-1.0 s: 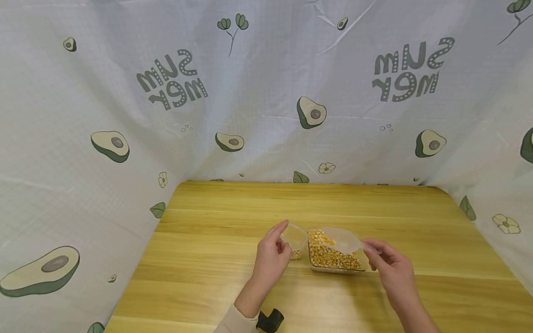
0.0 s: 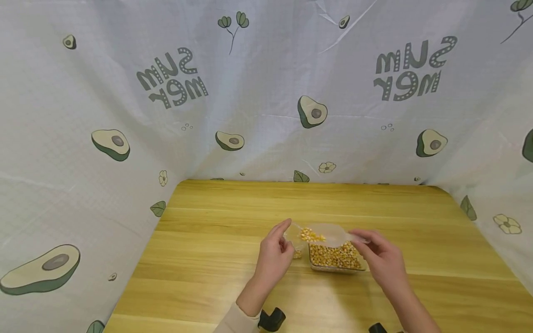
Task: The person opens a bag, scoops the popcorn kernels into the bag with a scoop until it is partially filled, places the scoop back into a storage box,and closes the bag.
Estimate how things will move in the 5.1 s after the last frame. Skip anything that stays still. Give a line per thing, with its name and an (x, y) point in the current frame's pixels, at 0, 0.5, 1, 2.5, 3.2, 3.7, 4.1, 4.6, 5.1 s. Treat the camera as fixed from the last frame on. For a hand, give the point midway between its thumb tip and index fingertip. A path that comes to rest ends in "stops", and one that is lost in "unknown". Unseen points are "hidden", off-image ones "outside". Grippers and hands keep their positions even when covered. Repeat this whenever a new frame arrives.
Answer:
translucent plastic scoop: (330, 235) (323, 234) (321, 234) (339, 233) (360, 242) (363, 244) (361, 247) (355, 248) (350, 249)
right hand: (362, 238) (355, 236) (352, 235) (376, 237) (394, 244) (396, 246) (391, 250) (383, 252) (378, 252)

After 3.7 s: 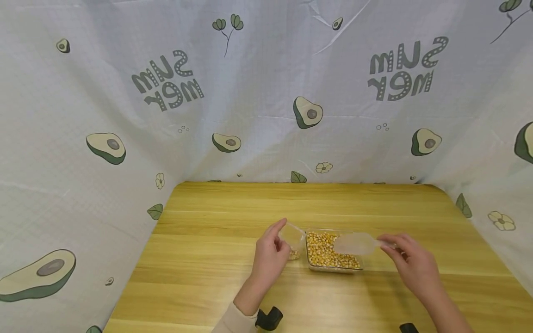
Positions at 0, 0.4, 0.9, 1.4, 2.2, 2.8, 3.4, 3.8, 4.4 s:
translucent plastic scoop: (360, 243) (358, 246) (352, 248) (348, 248) (344, 248) (344, 249) (347, 250) stops
right hand: (392, 245) (388, 248) (380, 251) (375, 251) (369, 251) (370, 250) (374, 253) stops

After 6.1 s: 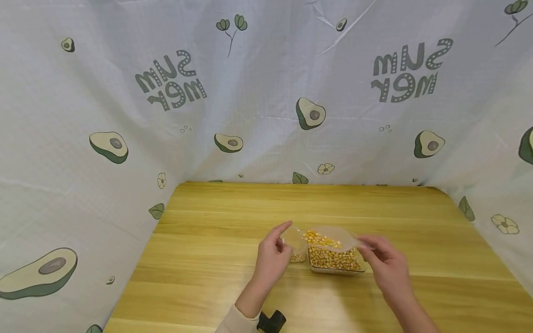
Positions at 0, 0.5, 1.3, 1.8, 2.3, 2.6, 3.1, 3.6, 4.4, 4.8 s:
translucent plastic scoop: (336, 240) (322, 241) (323, 241) (325, 241) (329, 242) (337, 242) (355, 246) (359, 253) (355, 254) (346, 253)
right hand: (369, 244) (358, 245) (358, 243) (358, 244) (363, 248) (373, 247) (388, 250) (392, 254) (384, 257) (373, 258)

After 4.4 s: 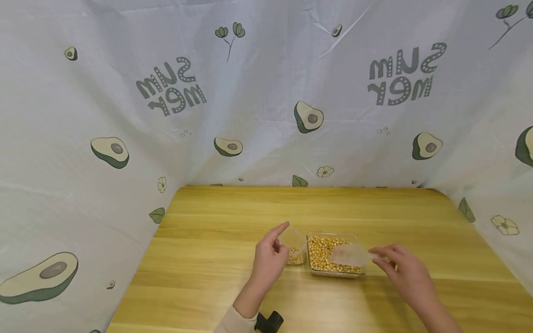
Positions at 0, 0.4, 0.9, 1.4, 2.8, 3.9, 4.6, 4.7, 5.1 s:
translucent plastic scoop: (354, 255) (346, 255) (344, 255) (345, 255) (346, 254) (344, 241) (326, 240) stops
right hand: (383, 258) (372, 260) (371, 259) (374, 259) (374, 259) (373, 244) (359, 241) (359, 241) (355, 239)

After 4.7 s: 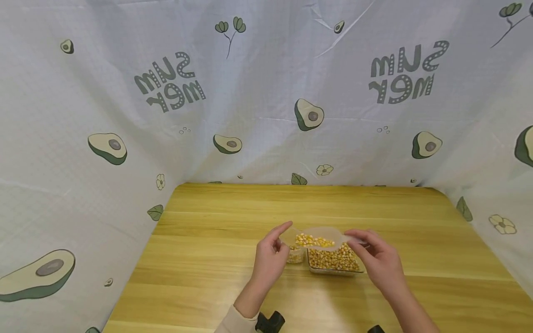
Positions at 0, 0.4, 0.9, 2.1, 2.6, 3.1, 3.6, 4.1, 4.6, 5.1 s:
translucent plastic scoop: (325, 239) (323, 238) (322, 236) (321, 240) (332, 235) (347, 241) (356, 253) (358, 255) (347, 255) (342, 254)
right hand: (359, 240) (354, 237) (355, 235) (354, 241) (369, 238) (385, 244) (389, 252) (390, 253) (374, 256) (368, 258)

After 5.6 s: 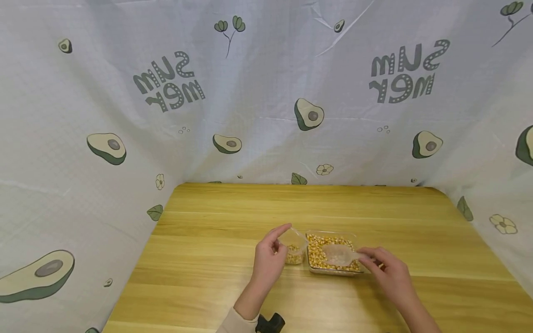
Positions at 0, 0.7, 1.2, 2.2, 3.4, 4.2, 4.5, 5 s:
translucent plastic scoop: (341, 254) (343, 254) (344, 254) (350, 244) (327, 240) stops
right hand: (370, 257) (374, 258) (374, 258) (384, 247) (363, 239) (360, 239) (362, 240) (366, 240)

